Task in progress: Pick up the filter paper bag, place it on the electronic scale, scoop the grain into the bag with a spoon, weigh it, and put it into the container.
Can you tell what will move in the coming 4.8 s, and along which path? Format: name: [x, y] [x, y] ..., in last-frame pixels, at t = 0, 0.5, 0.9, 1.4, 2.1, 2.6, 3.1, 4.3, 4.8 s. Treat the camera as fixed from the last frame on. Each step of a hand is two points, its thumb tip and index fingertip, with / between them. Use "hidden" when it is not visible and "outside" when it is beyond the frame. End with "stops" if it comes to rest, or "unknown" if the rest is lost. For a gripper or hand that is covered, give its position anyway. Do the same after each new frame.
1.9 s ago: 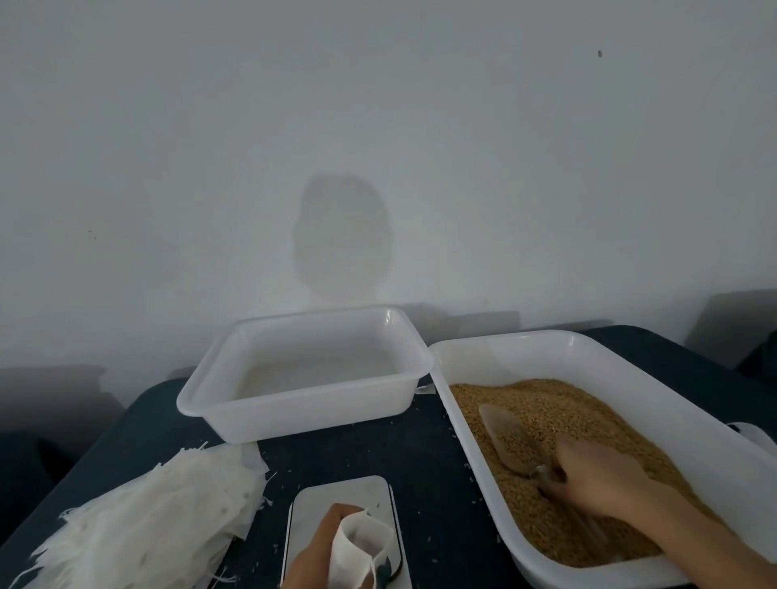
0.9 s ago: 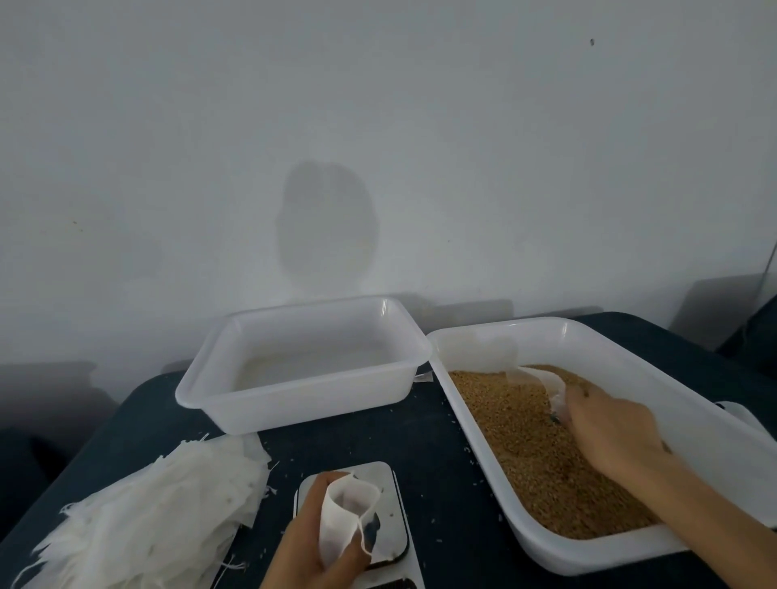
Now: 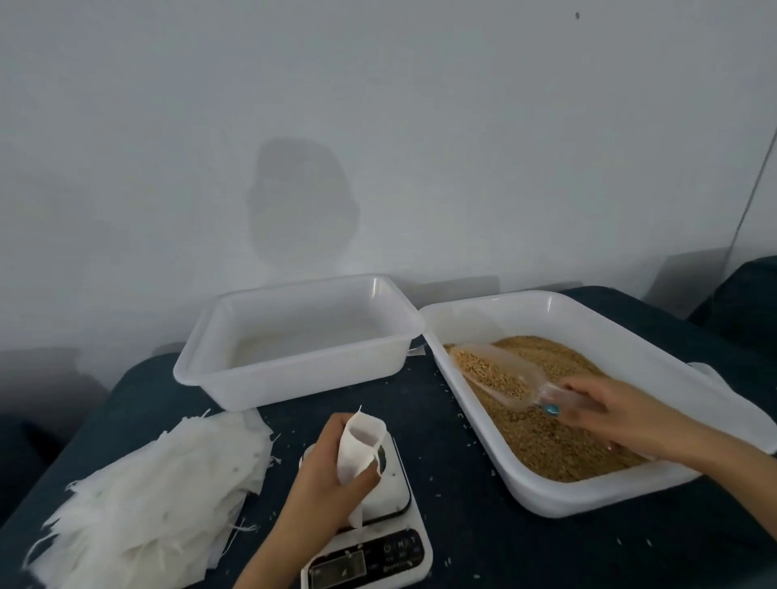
clear plastic scoop: [516, 383] [465, 419] [446, 407] [427, 393] [425, 378] [504, 365] hidden [519, 397] [519, 397]
white filter paper bag: [359, 455] [352, 462] [370, 460] [373, 461] [366, 454] [349, 443] [358, 447] [342, 457] [342, 457]
left hand: [380, 461]/[372, 431] [375, 473]/[364, 438] [402, 473]/[385, 425] [404, 468]/[387, 426] [389, 460]/[382, 430] [355, 419]/[380, 419] [332, 430]/[354, 403] [275, 438]/[284, 435] [282, 436]/[292, 432]
right hand: [551, 415]/[541, 409] [519, 434]/[486, 418] [497, 396]/[462, 389] [461, 361]/[432, 352] [460, 352]/[437, 343] [531, 385]/[531, 390] [453, 402]/[438, 380] [405, 414]/[428, 451] [402, 418]/[423, 451]

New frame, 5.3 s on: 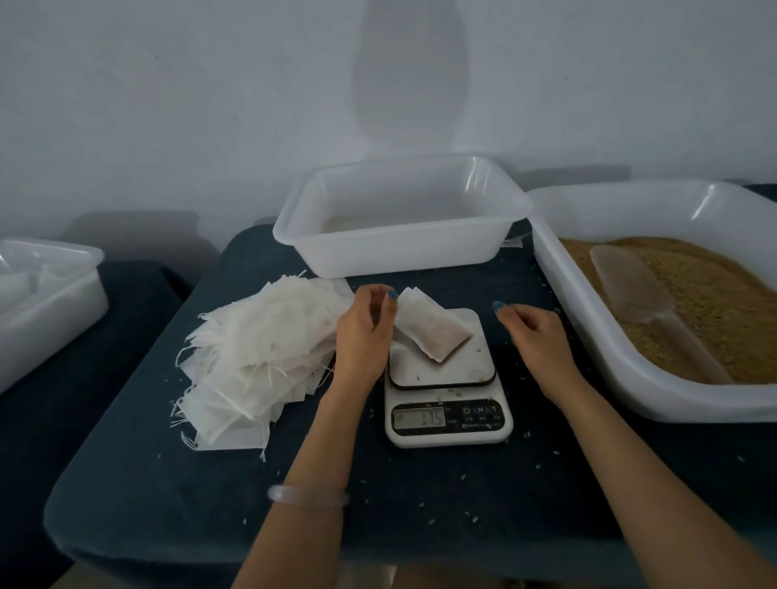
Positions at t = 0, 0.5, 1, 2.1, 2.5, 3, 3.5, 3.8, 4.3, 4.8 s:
white filter paper bag: [431, 324] [436, 324] [358, 196] hidden hidden hidden hidden hidden hidden hidden
white filter paper bag: hidden hidden hidden hidden [301, 308] [385, 300] [401, 307] [405, 316] [421, 333] [456, 357]
left hand: [389, 294]/[392, 290] [422, 292]/[417, 275] [334, 189]/[348, 174] [293, 325]/[272, 300] [277, 280]/[278, 283] [363, 302]/[350, 276] [416, 316]/[365, 286] [421, 315]/[372, 298] [419, 326]/[383, 310] [506, 415]/[458, 300]
right hand: [494, 304]/[514, 339] [491, 313]/[511, 346] [483, 312]/[514, 333] [482, 308]/[494, 338] [484, 306]/[502, 335] [437, 331]/[444, 334] [446, 319]/[468, 304] [438, 332]/[464, 318] [451, 344]/[480, 336] [465, 354]/[464, 339]

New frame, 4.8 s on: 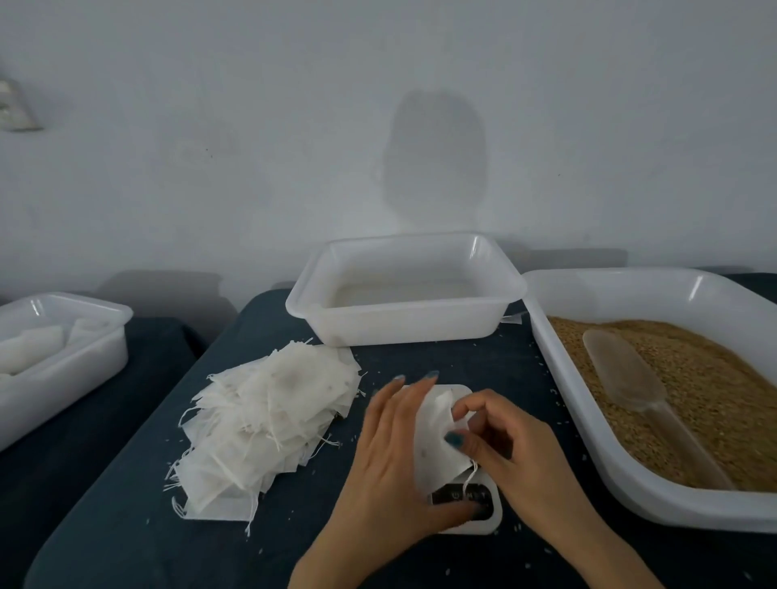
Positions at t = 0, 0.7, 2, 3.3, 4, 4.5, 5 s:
clear plastic scoop: [635, 384] [635, 384] [635, 384] [633, 348] [593, 317] [497, 349] [491, 347]
white filter paper bag: [439, 440] [439, 448] [418, 422] [407, 391] [425, 391] [406, 398] [418, 399]
left hand: [488, 505]/[443, 383] [461, 473]/[459, 429] [436, 437]/[428, 413] [421, 400]/[414, 381] [447, 399]/[437, 380] [429, 405]/[423, 379] [445, 410]/[433, 377]
right hand: [447, 438]/[448, 423] [454, 450]/[454, 442] [630, 347]/[631, 347] [637, 362]/[656, 381] [636, 338]/[617, 339] [532, 344]/[516, 329] [522, 328]/[503, 312]

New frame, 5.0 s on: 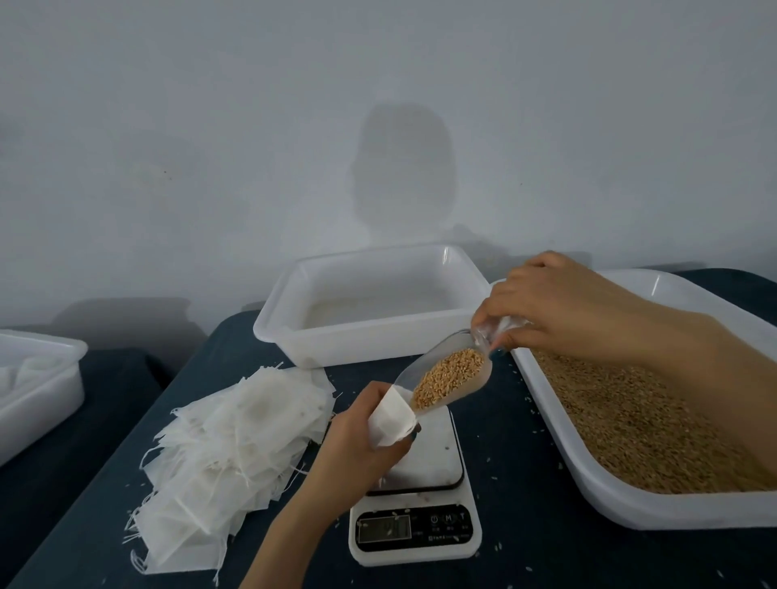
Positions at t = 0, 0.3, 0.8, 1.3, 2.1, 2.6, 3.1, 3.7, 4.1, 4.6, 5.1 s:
clear plastic scoop: [459, 364] [459, 359] [464, 349] [475, 348] [595, 376] stops
white filter paper bag: [391, 421] [399, 420] [403, 418] [397, 418] [347, 381] [397, 429] [391, 429] [391, 429] [398, 428] [337, 289] [313, 322]
left hand: [419, 431]/[405, 397] [432, 430]/[413, 392] [434, 425]/[416, 388] [430, 424]/[414, 390] [355, 368]/[374, 357] [373, 399]/[386, 383] [325, 392]/[334, 389] [333, 390]/[341, 393] [381, 393]/[375, 416] [323, 288]/[324, 274] [293, 304]/[295, 317]
right hand: [488, 343]/[470, 327] [485, 334]/[461, 314] [489, 329]/[471, 309] [512, 330]/[489, 311] [617, 377]/[643, 396] [446, 401]/[442, 394] [468, 404]/[485, 434] [466, 404]/[484, 436] stops

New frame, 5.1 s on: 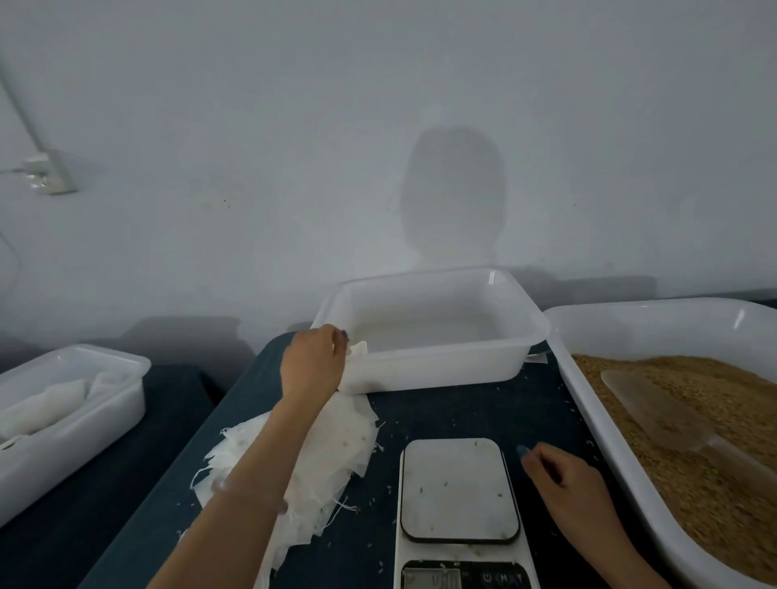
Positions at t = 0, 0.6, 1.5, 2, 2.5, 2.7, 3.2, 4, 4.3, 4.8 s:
white filter paper bag: hidden hidden [333, 423] [330, 424] [360, 414] [419, 448] [437, 470] [436, 458] [439, 472] [444, 466]
left hand: [338, 330]/[339, 343] [350, 456]/[337, 415] [313, 431]/[314, 459] [299, 417]/[304, 431] [329, 416]/[342, 409] [393, 448]/[405, 439] [433, 469]/[408, 448] [406, 441]/[416, 449] [484, 513]/[453, 421] [472, 477]/[464, 457]
right hand: [517, 452]/[541, 485] [516, 454]/[534, 489] [515, 456]/[534, 489] [513, 454]/[535, 490] [500, 447]/[504, 467] [453, 443]/[460, 444] [462, 457]/[484, 441] [460, 462]/[457, 455] [445, 471]/[439, 455] [462, 478]/[451, 462]

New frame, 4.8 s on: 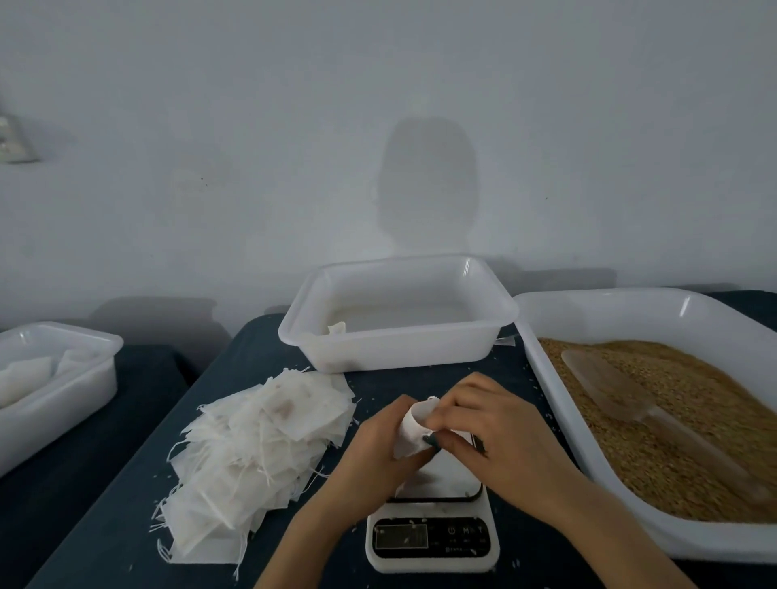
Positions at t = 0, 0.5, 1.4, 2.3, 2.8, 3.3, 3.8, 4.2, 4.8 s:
clear plastic scoop: [623, 398] [614, 395] [599, 358] [585, 311] [490, 369] [474, 375] [463, 373] [471, 368] [559, 328]
white filter paper bag: [415, 431] [415, 418] [412, 421] [409, 417] [396, 415] [406, 425] [415, 432] [409, 430] [394, 427]
left hand: [440, 441]/[434, 423] [422, 427]/[422, 412] [419, 427]/[421, 415] [423, 424]/[415, 409] [409, 423]/[400, 408] [424, 437]/[407, 405] [439, 441]/[420, 405] [430, 433]/[419, 406] [400, 391]/[429, 398]
right hand: [431, 441]/[421, 427] [580, 365]/[589, 352] [625, 369]/[630, 356] [586, 333]/[598, 339] [518, 368]/[506, 355] [492, 362]/[479, 338] [479, 352]/[462, 320] [497, 355]/[481, 328] [579, 335]/[591, 340]

